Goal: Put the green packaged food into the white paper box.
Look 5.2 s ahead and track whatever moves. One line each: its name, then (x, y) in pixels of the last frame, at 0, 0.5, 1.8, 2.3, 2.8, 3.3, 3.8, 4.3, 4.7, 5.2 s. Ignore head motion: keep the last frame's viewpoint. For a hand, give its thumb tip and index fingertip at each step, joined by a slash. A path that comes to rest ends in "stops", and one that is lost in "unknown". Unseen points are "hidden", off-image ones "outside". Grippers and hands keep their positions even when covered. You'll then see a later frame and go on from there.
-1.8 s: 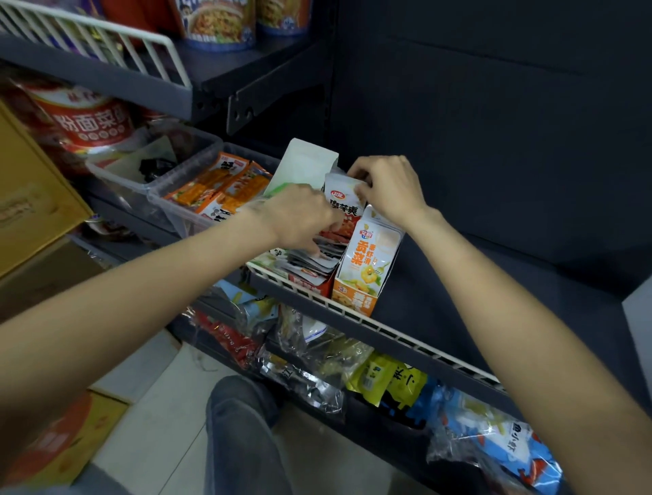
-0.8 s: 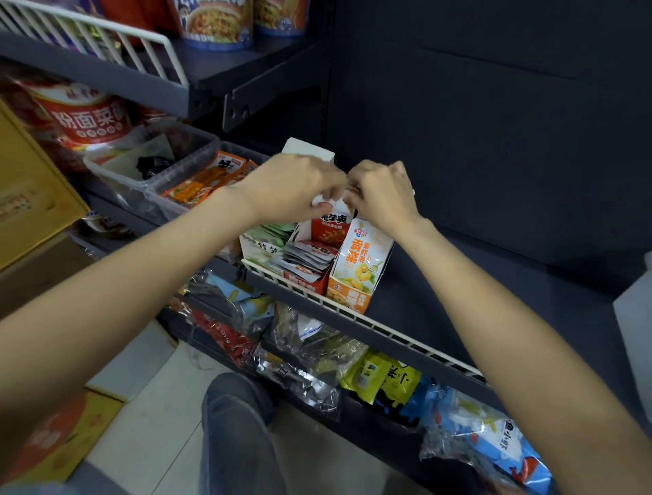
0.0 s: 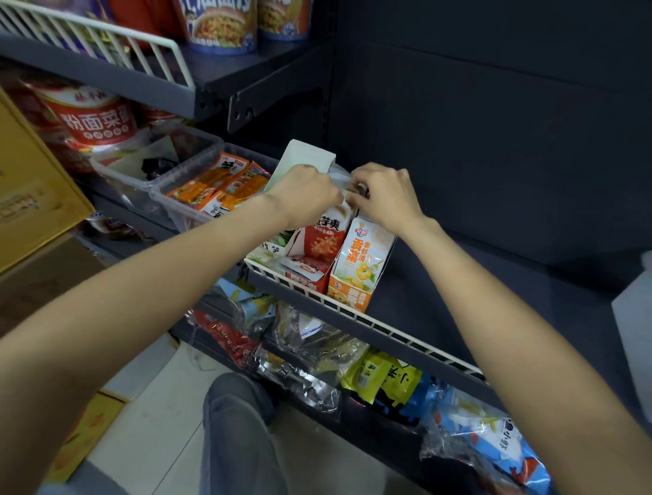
bunch of red and white snack packets: (324, 233) (325, 229) (326, 230) (326, 226) (324, 225) (330, 224) (327, 228) (327, 227) (327, 224) (339, 210)
red cardboard display box: (307, 280) (307, 280) (307, 280) (308, 273) (298, 277) (313, 263) (306, 273) stops
left hand: (321, 191)/(331, 194) (320, 279)/(323, 243) (327, 200)/(336, 180) (325, 187)/(329, 181) (326, 205)/(338, 177) (335, 218)/(343, 188) (329, 206)/(346, 191) (321, 212)/(342, 198) (323, 191)/(326, 172) (341, 222)/(344, 186)
right hand: (349, 187)/(353, 185) (340, 200)/(351, 180) (346, 185)/(349, 165) (349, 185)/(351, 185) (348, 192)/(356, 164) (354, 187)/(351, 182) (358, 172)/(353, 165) (352, 175)/(347, 178) (370, 152)/(364, 133) (368, 178)/(355, 164)

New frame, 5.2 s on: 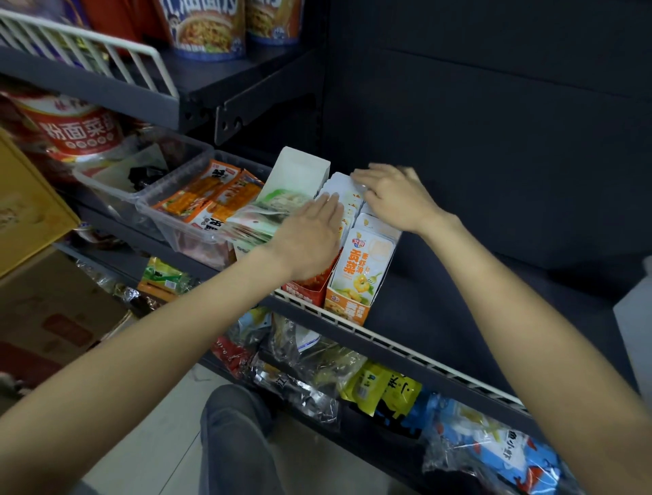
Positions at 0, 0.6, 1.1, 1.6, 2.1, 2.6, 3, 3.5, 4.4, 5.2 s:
bunch of red and white snack packets: (336, 219) (334, 224) (337, 222) (339, 212) (339, 213) (341, 215) (339, 218) (331, 224) (316, 247) (316, 247)
bunch of green and white snack packets: (262, 219) (262, 219) (262, 219) (262, 219) (262, 219) (262, 219) (262, 219) (262, 219) (232, 234) (240, 212)
left hand: (339, 232)/(341, 195) (330, 238)/(321, 199) (350, 227)/(336, 194) (351, 220)/(342, 190) (356, 216)/(347, 188) (363, 203)/(340, 176) (358, 205)/(348, 177) (354, 203)/(353, 185) (243, 222)/(242, 218) (246, 202)/(253, 194)
right hand: (365, 186)/(351, 172) (350, 203)/(341, 202) (364, 200)/(350, 198) (358, 185)/(348, 176) (367, 174)/(351, 175) (374, 187)/(356, 184) (388, 181)/(371, 184) (373, 186)/(359, 173) (289, 224)/(273, 208) (296, 191)/(295, 200)

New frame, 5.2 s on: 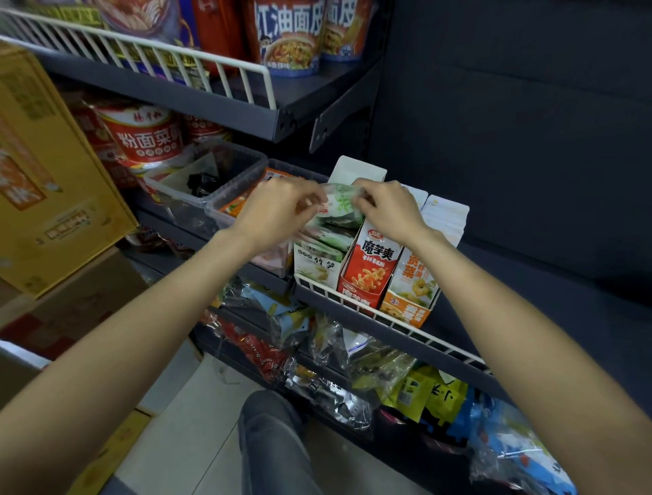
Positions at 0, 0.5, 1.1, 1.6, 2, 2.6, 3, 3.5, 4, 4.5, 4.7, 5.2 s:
bunch of green and white snack packets: (334, 214) (330, 215) (333, 212) (335, 204) (335, 201) (340, 198) (344, 203) (349, 193) stops
left hand: (317, 206)/(322, 199) (315, 218)/(312, 222) (322, 176)/(320, 177) (324, 205)/(313, 198) (307, 228)/(316, 216) (318, 246)/(322, 209) (326, 206)/(337, 197) (369, 222)/(319, 172) (367, 202)/(330, 165) (380, 198)/(332, 160) (373, 197)/(335, 162) (376, 196)/(328, 159)
right hand: (359, 196)/(357, 206) (359, 192)/(363, 200) (365, 191)/(356, 170) (356, 202)/(353, 199) (344, 200)/(343, 185) (363, 176)/(369, 183) (359, 203)/(363, 208) (370, 166)/(385, 134) (374, 163)/(367, 175) (373, 158)/(366, 157) (377, 167)/(371, 169) (370, 171)/(370, 171)

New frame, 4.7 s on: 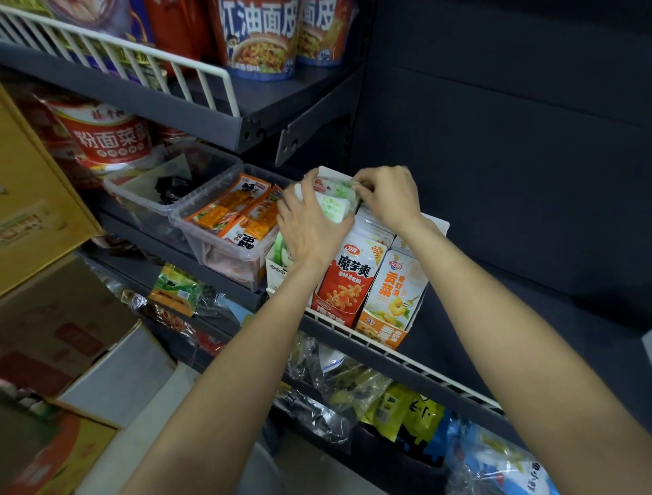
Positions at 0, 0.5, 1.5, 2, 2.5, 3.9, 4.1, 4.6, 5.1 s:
bunch of green and white snack packets: (327, 208) (326, 208) (315, 219) (324, 213) (331, 205) (319, 212) (320, 214) (323, 211) (334, 198)
left hand: (351, 210)/(311, 172) (354, 209)/(303, 169) (340, 229)/(282, 179) (349, 228)/(304, 174) (334, 213)/(330, 183) (285, 273)/(283, 276) (282, 274)/(285, 274) (326, 233)/(309, 193) (364, 203)/(328, 163)
right hand: (355, 179)/(350, 181) (347, 184)/(348, 183) (333, 219)/(332, 204) (351, 193)/(348, 187) (354, 204)/(349, 199) (302, 247)/(294, 246) (299, 254)/(294, 253) (354, 174)/(346, 169) (352, 164)/(357, 165)

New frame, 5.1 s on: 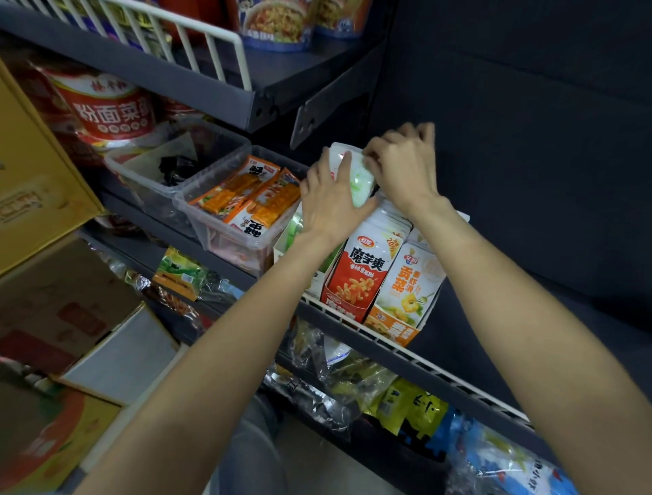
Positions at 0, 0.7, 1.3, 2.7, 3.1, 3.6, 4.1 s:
bunch of green and white snack packets: (347, 186) (352, 181) (351, 183) (336, 200) stops
left hand: (380, 192)/(342, 147) (377, 183)/(349, 142) (376, 180)/(354, 140) (327, 247)/(329, 192) (316, 246)/(312, 195) (318, 247)/(316, 198) (337, 221)/(321, 163)
right hand: (369, 149)/(373, 151) (373, 145)/(371, 143) (365, 156)/(364, 148) (349, 213)/(344, 214) (361, 180)/(357, 174) (357, 179)/(354, 178) (368, 179)/(363, 170)

